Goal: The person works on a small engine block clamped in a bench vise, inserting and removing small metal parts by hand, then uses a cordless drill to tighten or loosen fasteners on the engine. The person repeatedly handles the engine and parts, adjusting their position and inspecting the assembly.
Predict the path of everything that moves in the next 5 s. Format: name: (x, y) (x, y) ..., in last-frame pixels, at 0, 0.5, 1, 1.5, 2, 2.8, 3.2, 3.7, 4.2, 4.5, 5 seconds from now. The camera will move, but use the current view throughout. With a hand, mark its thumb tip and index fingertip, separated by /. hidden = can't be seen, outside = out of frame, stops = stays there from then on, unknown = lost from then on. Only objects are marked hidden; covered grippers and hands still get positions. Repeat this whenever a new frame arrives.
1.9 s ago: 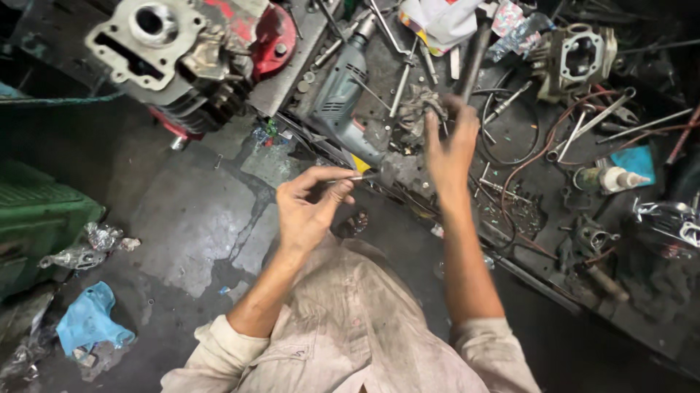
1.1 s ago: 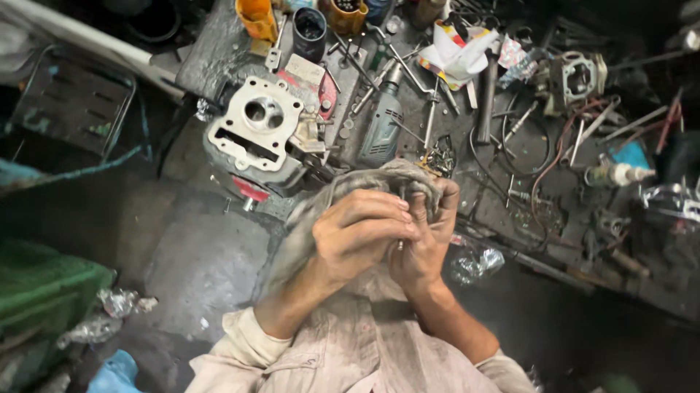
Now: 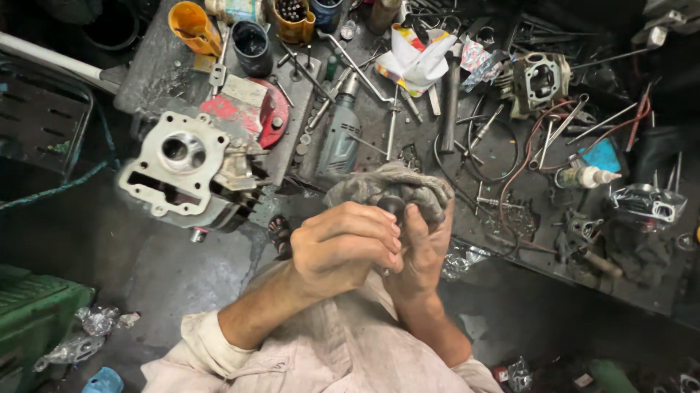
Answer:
dirty grey rag: (394, 190) (385, 151) (386, 129) stops
steel engine valve: (389, 224) (439, 234) (275, 115) (198, 118) (188, 145) (174, 144) (153, 145) (187, 147) (177, 148) (173, 151) (183, 38)
left hand: (393, 249)/(390, 251) (421, 244)/(423, 234) (263, 291)/(252, 289) (122, 167)/(147, 153) (160, 153)/(186, 133) (155, 153)/(182, 134) (158, 152)/(181, 136) (151, 150)/(179, 137) (155, 153)/(184, 137) (156, 160)/(177, 141) (86, 161)/(75, 146)
right hand: (409, 208)/(426, 181) (428, 135)/(438, 104) (272, 131)/(292, 115) (213, 125)/(221, 119) (224, 159)/(207, 148) (218, 173)/(190, 150) (218, 151)/(195, 114) (247, 192)/(208, 154) (231, 177)/(188, 148) (204, 179)/(169, 149) (210, 104)/(203, 64)

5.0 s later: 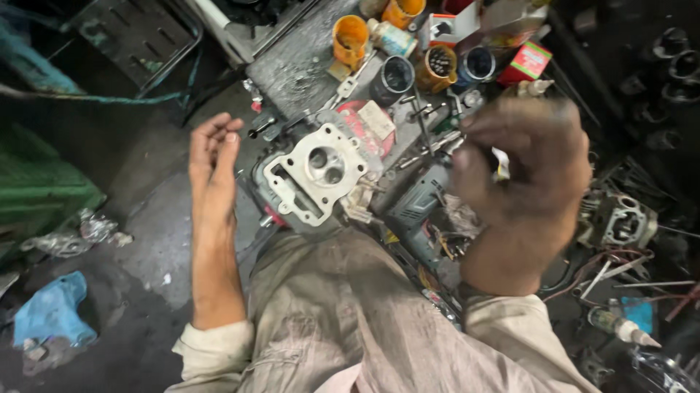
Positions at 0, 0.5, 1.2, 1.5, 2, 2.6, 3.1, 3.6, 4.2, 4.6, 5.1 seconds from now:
steel engine valve: (465, 136) (266, 251) (326, 258) (326, 274) (317, 280) (359, 283) hidden hidden (369, 289) (348, 289) (334, 288)
steel engine valve: hidden hidden (390, 270) (349, 292) (388, 266) (415, 259) (419, 259) (420, 265) (449, 267) (433, 272) (420, 272)
left hand: (234, 132)/(228, 112) (268, 255)/(271, 220) (328, 275)/(326, 236) (334, 289)/(331, 251) (342, 296)/(338, 257) (369, 308)/(365, 223) (412, 299)/(417, 251) (408, 277)/(424, 248) (401, 308)/(406, 261) (385, 288)/(382, 258) (369, 290)/(362, 264)
right hand: (430, 180)/(456, 155) (426, 90)/(444, 76) (468, 292)/(437, 267) (394, 326)/(387, 292) (353, 283)/(347, 252) (378, 289)/(376, 249) (443, 266)/(396, 223) (445, 266)/(399, 241) (413, 296)/(409, 252) (393, 301)/(390, 257) (408, 279)/(409, 267)

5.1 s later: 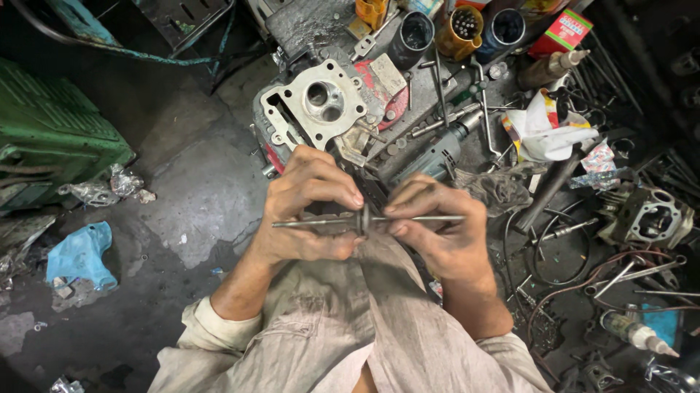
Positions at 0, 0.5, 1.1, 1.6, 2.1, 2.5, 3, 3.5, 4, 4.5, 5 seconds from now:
dirty grey rag: (498, 188) (498, 188) (498, 188) (498, 188) (498, 188) (498, 188) (498, 188) (498, 188) (498, 188) (498, 188) (523, 223)
steel engine valve: (319, 223) (246, 200) (183, 102) (264, 84) (263, 86) (261, 85) (262, 85) (213, 111) (166, 135) (162, 156) (340, 252)
steel engine valve: (410, 218) (476, 95) (350, 85) (340, 108) (325, 101) (329, 106) (323, 100) (334, 90) (428, 130) hidden hidden
left hand: (357, 233)/(350, 201) (274, 225)/(262, 183) (187, 75)/(203, 124) (281, 96)/(300, 103) (283, 92)/(306, 102) (280, 91)/(305, 102) (279, 91)/(301, 99) (278, 89)/(296, 97) (184, 131)/(200, 134) (184, 133)/(179, 124) (460, 258)/(459, 255)
right hand: (396, 223)/(400, 213) (485, 90)/(488, 90) (361, 85)/(376, 80) (345, 100)/(342, 95) (325, 141)/(323, 108) (334, 152)/(329, 114) (330, 139)/(325, 105) (329, 114)/(329, 73) (444, 129)/(438, 123) (462, 127)/(471, 114) (585, 242)/(563, 236)

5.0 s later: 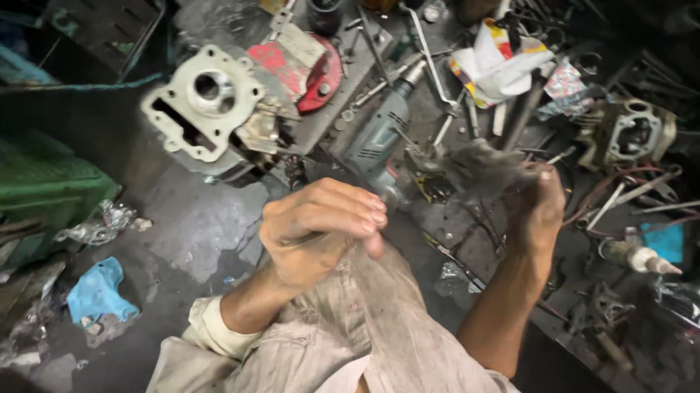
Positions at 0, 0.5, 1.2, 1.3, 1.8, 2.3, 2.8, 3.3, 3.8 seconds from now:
dirty grey rag: (476, 169) (414, 206) (401, 198) (433, 194) (413, 179) (409, 191) (380, 183) (458, 183) (449, 141)
steel engine valve: (248, 246) (452, 303) (470, 292) (464, 281) (431, 217) (381, 264) (369, 246) (366, 254) (126, 158)
left hand: (371, 225)/(365, 223) (450, 284)/(458, 280) (440, 347)/(464, 343) (444, 338)/(460, 343) (420, 258)/(415, 253) (396, 249)/(388, 240) (363, 235)/(373, 222) (356, 251)/(374, 255) (102, 195)/(84, 178)
right hand: (549, 174)/(527, 172) (465, 237)/(467, 233) (444, 205)/(458, 194) (494, 190)/(500, 183) (464, 185)/(444, 173) (390, 195)/(397, 169) (377, 236)/(382, 215) (507, 174)/(505, 164) (417, 34)/(422, 26)

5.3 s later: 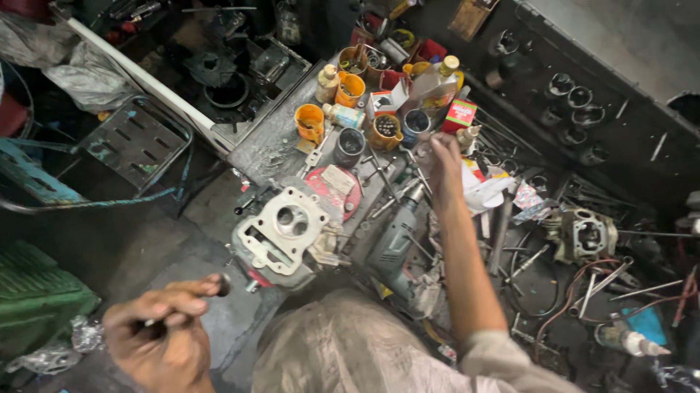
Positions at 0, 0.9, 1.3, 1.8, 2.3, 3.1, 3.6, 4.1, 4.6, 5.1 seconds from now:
steel engine valve: (213, 287) (428, 294) (403, 301) (374, 264) (361, 268) (361, 267) (355, 266) (358, 253) (341, 229) (312, 210)
left hand: (183, 305)/(159, 308) (427, 295)/(431, 295) (403, 296)/(403, 301) (373, 278)/(360, 290) (361, 281)/(332, 275) (355, 283)/(332, 277) (343, 276)/(327, 274) (359, 326)/(357, 320) (302, 322)/(300, 341) (221, 224)/(236, 212)
right hand: (435, 144)/(430, 137) (496, 305)/(429, 253) (466, 330)/(409, 255) (420, 332)/(397, 245) (414, 287)/(398, 215) (433, 276)/(393, 222) (447, 270)/(390, 248) (363, 274)/(373, 253) (327, 237)/(351, 215) (312, 217)/(319, 200)

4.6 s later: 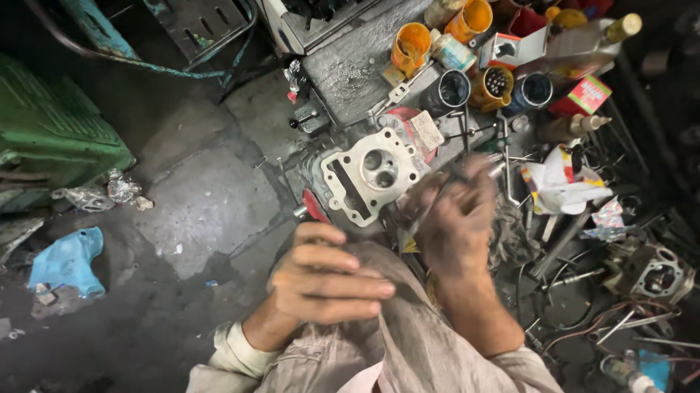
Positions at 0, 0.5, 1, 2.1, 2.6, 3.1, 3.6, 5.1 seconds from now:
silver cylinder head with cooling fins: (366, 178) (366, 178) (366, 178) (366, 178) (366, 178) (366, 178) (365, 170) (396, 179)
steel engine valve: (437, 196) (399, 159) (393, 160) (377, 166) (373, 161) (370, 153) (370, 153) (384, 148)
left hand: (375, 285)/(373, 307) (295, 140)/(308, 129) (328, 137)/(348, 133) (328, 139)/(349, 126) (323, 130)/(344, 123) (279, 177)/(296, 159) (311, 197)/(315, 193) (366, 303)/(349, 210)
right hand: (427, 204)/(458, 185) (397, 166)/(417, 153) (395, 168)/(399, 159) (373, 199)/(376, 172) (366, 198)/(373, 169) (440, 203)/(455, 165) (388, 212)/(418, 168) (462, 135)/(418, 93)

